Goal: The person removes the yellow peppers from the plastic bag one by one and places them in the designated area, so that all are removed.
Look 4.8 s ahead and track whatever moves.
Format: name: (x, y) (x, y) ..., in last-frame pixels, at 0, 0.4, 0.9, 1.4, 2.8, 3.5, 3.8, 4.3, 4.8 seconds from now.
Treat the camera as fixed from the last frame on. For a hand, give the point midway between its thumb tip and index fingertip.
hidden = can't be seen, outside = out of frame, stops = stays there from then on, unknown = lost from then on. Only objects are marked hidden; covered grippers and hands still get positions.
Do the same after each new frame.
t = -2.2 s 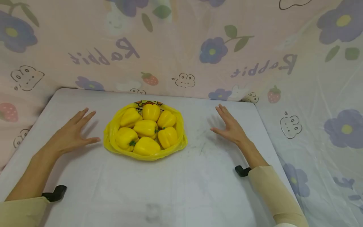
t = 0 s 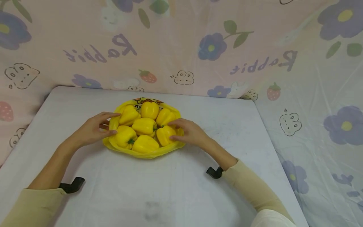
yellow bell pepper: (166, 136) (166, 137) (165, 137) (170, 128) (193, 106) (198, 104) stops
right hand: (170, 133) (168, 137) (168, 137) (173, 128) (197, 105) (202, 103) (202, 102) (201, 101) (202, 97)

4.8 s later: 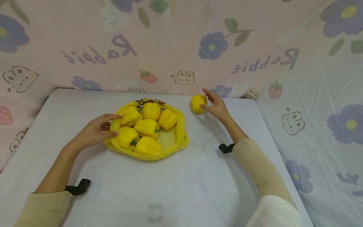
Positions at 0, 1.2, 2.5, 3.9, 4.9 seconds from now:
yellow bell pepper: (167, 120) (167, 120) (167, 119) (168, 118) (180, 106)
right hand: (203, 97) (182, 109) (168, 119) (167, 116) (179, 105)

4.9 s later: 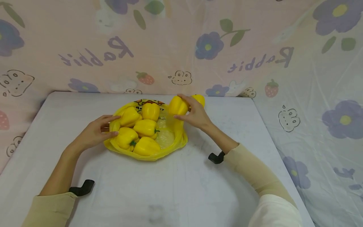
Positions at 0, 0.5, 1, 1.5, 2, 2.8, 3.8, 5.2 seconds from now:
yellow bell pepper: (178, 107) (187, 102) (195, 98) (200, 95) (207, 95) (213, 98) (210, 103) (211, 105)
right hand: (176, 105) (186, 101) (194, 96) (201, 93) (209, 92) (215, 97) (214, 101) (203, 94)

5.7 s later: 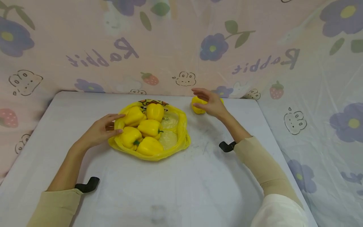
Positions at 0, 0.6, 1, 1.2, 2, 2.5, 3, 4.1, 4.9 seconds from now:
yellow bell pepper: (155, 112) (155, 112) (155, 112) (155, 112) (155, 112) (155, 111) (156, 109) (172, 100) (193, 94)
right hand: (194, 96) (178, 102) (167, 107) (164, 109) (158, 109) (157, 110) (157, 108) (174, 97) (196, 93)

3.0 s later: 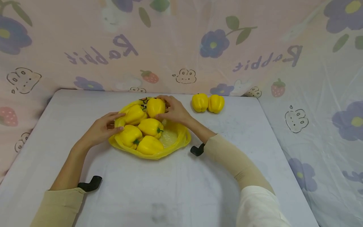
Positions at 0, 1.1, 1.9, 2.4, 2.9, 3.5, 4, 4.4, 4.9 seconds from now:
yellow bell pepper: (156, 108) (171, 98) (193, 92) (204, 91) (216, 89) (228, 93) (233, 98) (232, 102) (229, 104)
right hand: (157, 106) (174, 96) (197, 91) (208, 90) (220, 88) (233, 91) (238, 95) (237, 100) (236, 101)

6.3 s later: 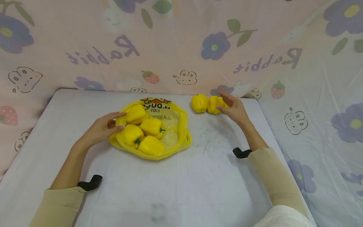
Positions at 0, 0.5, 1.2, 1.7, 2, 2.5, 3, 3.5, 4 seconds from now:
yellow bell pepper: (151, 127) (151, 127) (151, 127) (151, 127) (151, 127) (151, 127) (154, 127) (158, 125) (169, 117)
right hand: (219, 99) (203, 103) (182, 111) (168, 116) (161, 118) (152, 120) (153, 127) (155, 122) (166, 113)

